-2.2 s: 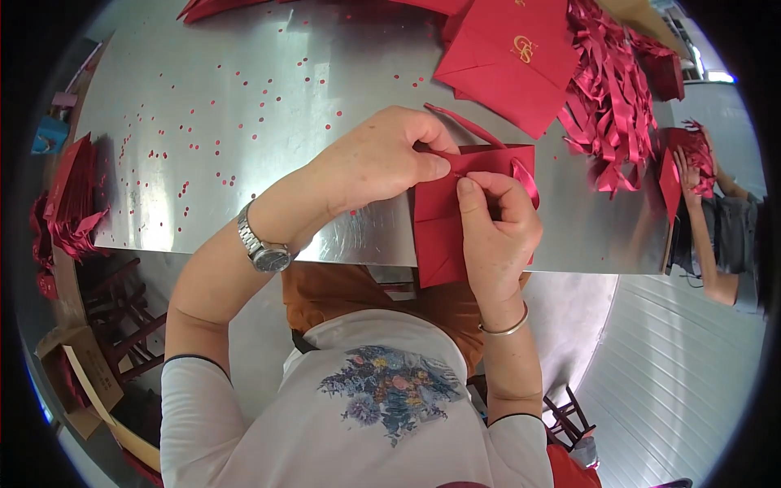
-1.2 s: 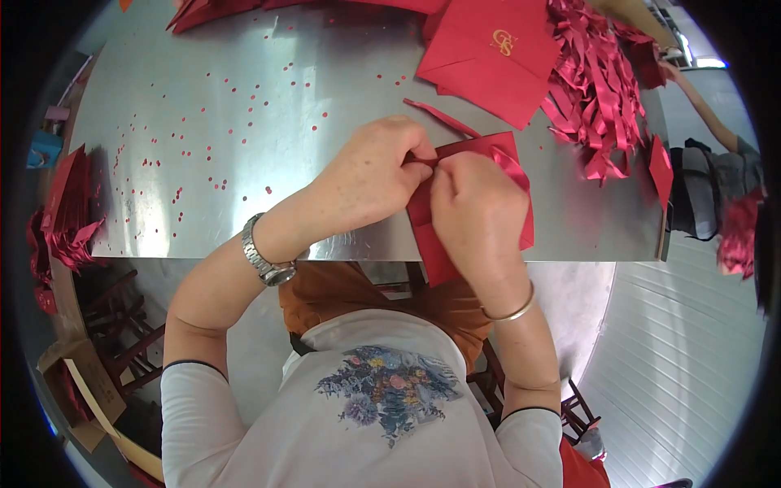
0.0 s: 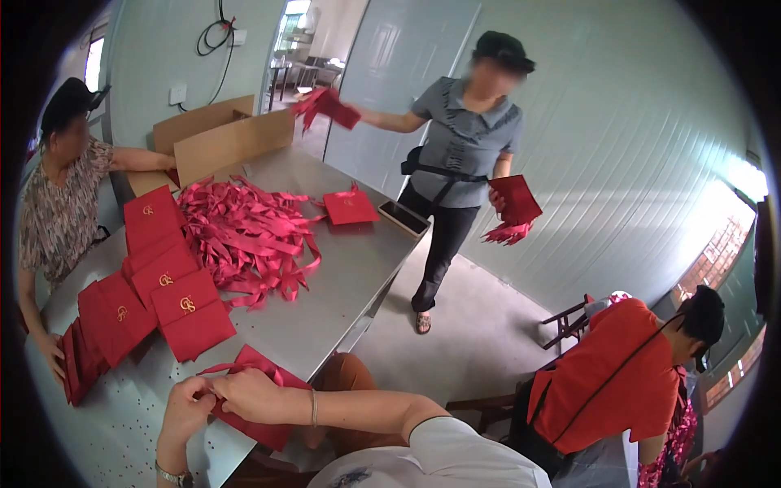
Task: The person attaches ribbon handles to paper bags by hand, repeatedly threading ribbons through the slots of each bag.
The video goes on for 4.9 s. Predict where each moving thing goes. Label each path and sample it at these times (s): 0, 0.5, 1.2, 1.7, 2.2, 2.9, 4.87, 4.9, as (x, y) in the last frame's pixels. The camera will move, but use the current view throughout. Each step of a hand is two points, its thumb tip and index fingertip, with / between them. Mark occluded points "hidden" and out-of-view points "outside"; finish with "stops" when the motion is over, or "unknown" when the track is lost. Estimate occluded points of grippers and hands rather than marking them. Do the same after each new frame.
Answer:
red paper bag with gold logo: (261, 398) (237, 372) (236, 385) (234, 386) (235, 387) (232, 387) (239, 383) (241, 384)
pink satin ribbon: (266, 371) (230, 349) (219, 385) (217, 384) (204, 385) (205, 387) (201, 324) (200, 326)
left hand: (210, 396)/(212, 395) (204, 388)/(203, 386) (146, 399)/(145, 390) (182, 377)/(178, 377) (173, 376)/(170, 370) (178, 404)/(179, 396) (219, 364)/(206, 349) (220, 365)/(206, 349)
right hand: (226, 407)/(226, 392) (231, 403)/(207, 383) (258, 407)/(244, 356) (256, 409)/(245, 361) (259, 409)/(245, 364) (254, 405)/(239, 383) (267, 302)/(261, 294) (268, 302)/(262, 296)

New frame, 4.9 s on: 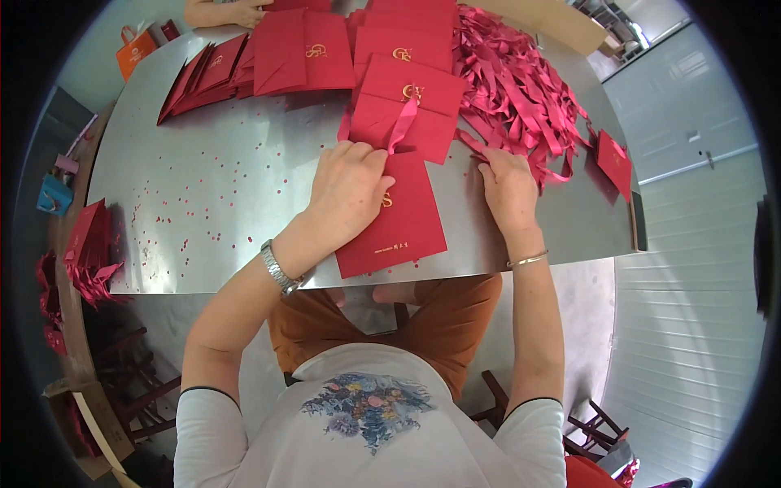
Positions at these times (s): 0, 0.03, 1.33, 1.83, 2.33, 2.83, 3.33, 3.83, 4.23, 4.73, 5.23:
red paper bag with gold logo: (388, 215) (389, 217) (380, 250) (377, 251) (377, 253) (375, 253) (373, 250) (374, 252) (377, 256) (369, 265) (370, 260)
pink satin ribbon: (402, 127) (399, 128) (380, 145) (380, 145) (377, 146) (374, 144) (371, 146) (370, 146) (367, 149) (371, 149) (365, 169)
pink satin ribbon: (476, 146) (473, 146) (459, 167) (449, 169) (451, 166) (447, 172) (446, 170) (444, 167) (450, 167) (426, 203) (396, 214)
left hand: (386, 180)/(384, 154) (385, 181)/(384, 155) (378, 201)/(385, 191) (378, 200)/(384, 193) (375, 203)/(382, 195) (375, 202)/(383, 196) (372, 201)/(379, 195) (374, 202)/(383, 192) (375, 203)/(386, 195) (382, 200)/(391, 199) (299, 171)/(305, 163)
right hand: (486, 166)/(487, 154) (485, 167)/(486, 157) (397, 197)/(405, 200) (398, 207)/(405, 207) (394, 199)/(404, 201) (406, 216)/(410, 213) (398, 207)/(403, 207) (391, 197)/(401, 200) (389, 205)/(399, 191) (388, 222)/(402, 200) (391, 228)/(397, 191)

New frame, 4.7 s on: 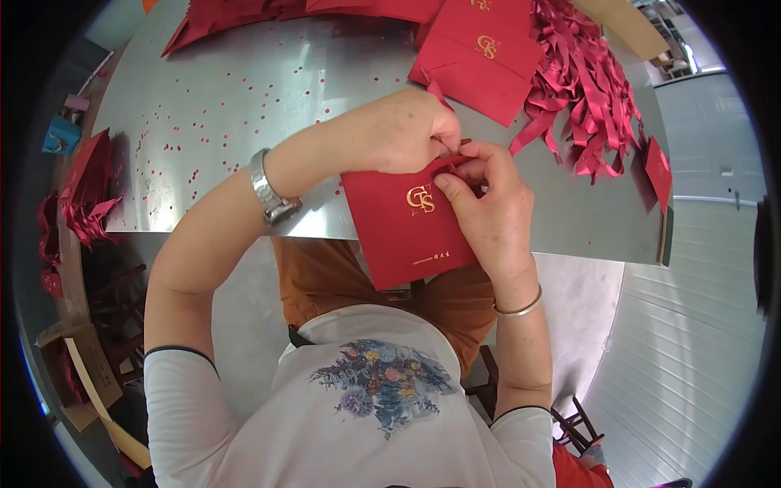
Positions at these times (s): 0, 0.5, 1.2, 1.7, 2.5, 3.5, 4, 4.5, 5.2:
red paper bag with gold logo: (412, 222) (413, 217) (424, 210) (424, 195) (424, 193) (405, 210) (401, 214) (407, 200) (447, 188)
pink satin ribbon: (436, 93) (424, 113) (423, 111) (409, 101) (409, 97) (404, 107) (401, 109) (400, 96) (441, 98)
pink satin ribbon: (488, 165) (450, 170) (463, 181) (477, 173) (456, 212) (438, 160) (434, 161) (431, 147) (478, 152)
left hand: (439, 151)/(448, 153) (346, 103)/(353, 95) (365, 182)/(363, 163) (361, 170)/(352, 158) (370, 164)/(364, 152) (362, 173)/(365, 167) (360, 176)/(365, 166) (357, 171)/(362, 161) (408, 141)/(408, 143)
right hand: (442, 177)/(463, 155) (441, 185)/(457, 145) (556, 197)/(561, 180) (563, 257)/(564, 251) (479, 293)/(488, 266) (392, 190)/(395, 186) (389, 187)/(396, 190) (383, 179)/(391, 184) (446, 163)/(451, 160)

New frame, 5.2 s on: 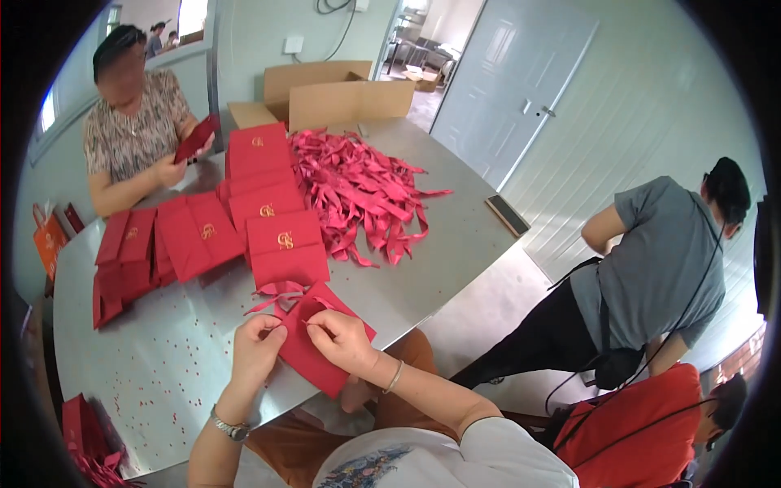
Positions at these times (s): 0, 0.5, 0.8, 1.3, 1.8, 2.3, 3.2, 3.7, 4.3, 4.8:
red paper bag with gold logo: (322, 339) (317, 334) (317, 336) (312, 334) (308, 334) (288, 328) (313, 324) (314, 321) (321, 331) (324, 339)
pink satin ribbon: (320, 307) (321, 302) (324, 306) (319, 304) (320, 304) (309, 302) (298, 302) (299, 299) (307, 303) (304, 316)
left hand: (281, 329)/(282, 329) (286, 327)/(281, 316) (284, 330)/(280, 321) (278, 328)/(274, 320) (271, 325)/(270, 316) (254, 316)/(254, 303) (281, 313)/(275, 298) (282, 313)/(274, 297) (291, 320)/(286, 307) (296, 328)/(293, 318)
right hand: (308, 327)/(309, 323) (308, 323)/(309, 320) (306, 329)/(308, 326) (302, 330)/(305, 327) (301, 329)/(305, 326) (290, 323)/(297, 322) (301, 305)/(301, 304) (302, 307)/(302, 306) (307, 310)/(305, 306) (301, 322)/(303, 319)

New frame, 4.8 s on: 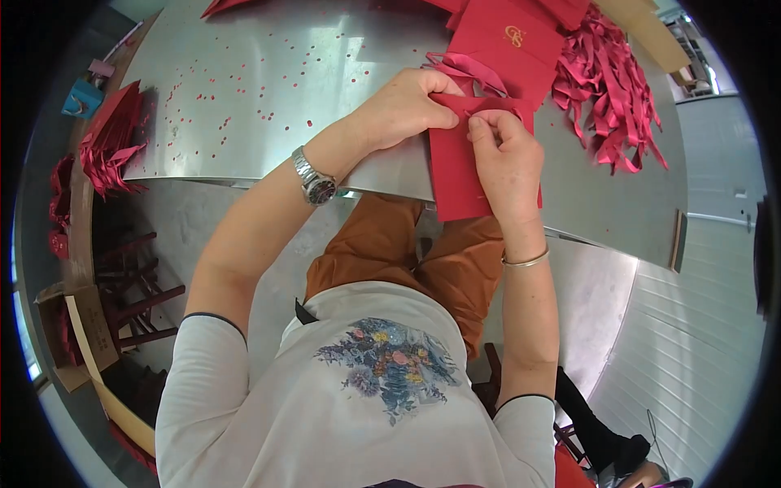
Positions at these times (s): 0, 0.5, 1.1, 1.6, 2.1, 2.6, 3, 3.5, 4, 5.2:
red paper bag with gold logo: (478, 159) (477, 151) (479, 152) (478, 149) (510, 157) (506, 164) (501, 157) (485, 171) (481, 174) (469, 168)
pink satin ribbon: (473, 70) (468, 65) (474, 71) (469, 61) (514, 55) (519, 65) (505, 65) (497, 84) (489, 89) (474, 82)
pink satin ribbon: (478, 117) (475, 110) (477, 110) (464, 93) (541, 111) (512, 100) (457, 89) (480, 143) (481, 139) (465, 125)
left hand: (459, 120)/(463, 109) (451, 117)/(454, 112) (453, 116)/(461, 112) (445, 117)/(453, 107) (437, 112)/(445, 110) (455, 128)/(460, 124) (406, 71)/(405, 73) (400, 84)/(397, 86) (394, 83)/(393, 84) (375, 51)/(375, 52)
right hand: (471, 120)/(474, 120) (474, 122)/(477, 122) (471, 121)/(474, 122) (465, 120)/(472, 125) (446, 123)/(462, 115) (457, 137)/(476, 129) (472, 142)/(481, 123) (511, 191)/(518, 171) (515, 169)/(511, 141) (462, 193)/(483, 181)

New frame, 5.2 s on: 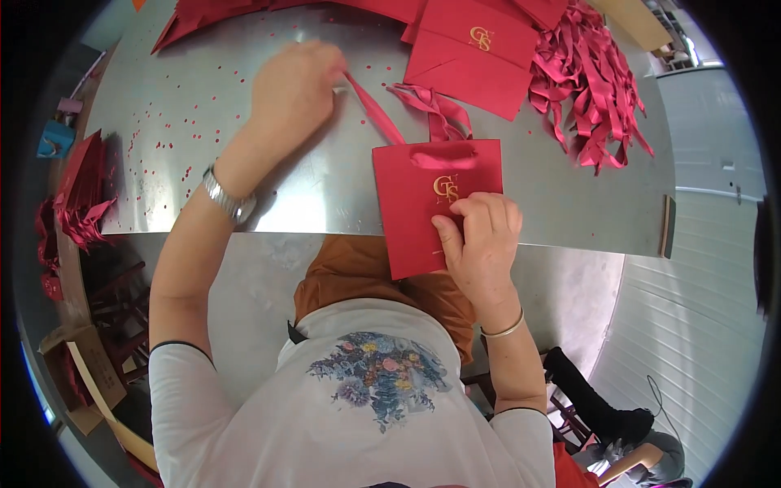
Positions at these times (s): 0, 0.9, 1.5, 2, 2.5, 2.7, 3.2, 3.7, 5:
red paper bag with gold logo: (439, 207) (453, 210) (486, 210) (564, 224) (661, 185) stops
pink satin ribbon: (439, 112) (471, 125) (552, 153) (644, 170) (685, 184) (684, 190) stops
pink satin ribbon: (433, 156) (450, 156) (510, 184) (593, 197) (676, 182) stops
red paper bag with gold logo: (471, 55) (471, 55) (471, 55) (471, 55) (471, 55) (471, 55) (480, 95) (455, 150) (446, 159)
pink satin ribbon: hidden hidden hidden hidden hidden hidden hidden (552, 121) (678, 336)
left hand: (331, 71)/(332, 72) (429, 104)/(433, 105) (350, 122)/(351, 123) (458, 160)/(463, 134) (443, 178)/(451, 168) (439, 136)/(443, 116) (424, 95)/(414, 62) (434, 120)/(435, 87) (421, 115)/(422, 95)
right hand: (438, 217)/(458, 204) (436, 216)/(450, 199) (427, 216)/(446, 201) (526, 224)/(547, 204) (658, 211)/(660, 213) (620, 176)/(631, 172) (507, 131)/(525, 111) (554, 150)/(566, 123) (723, 338)/(729, 323)

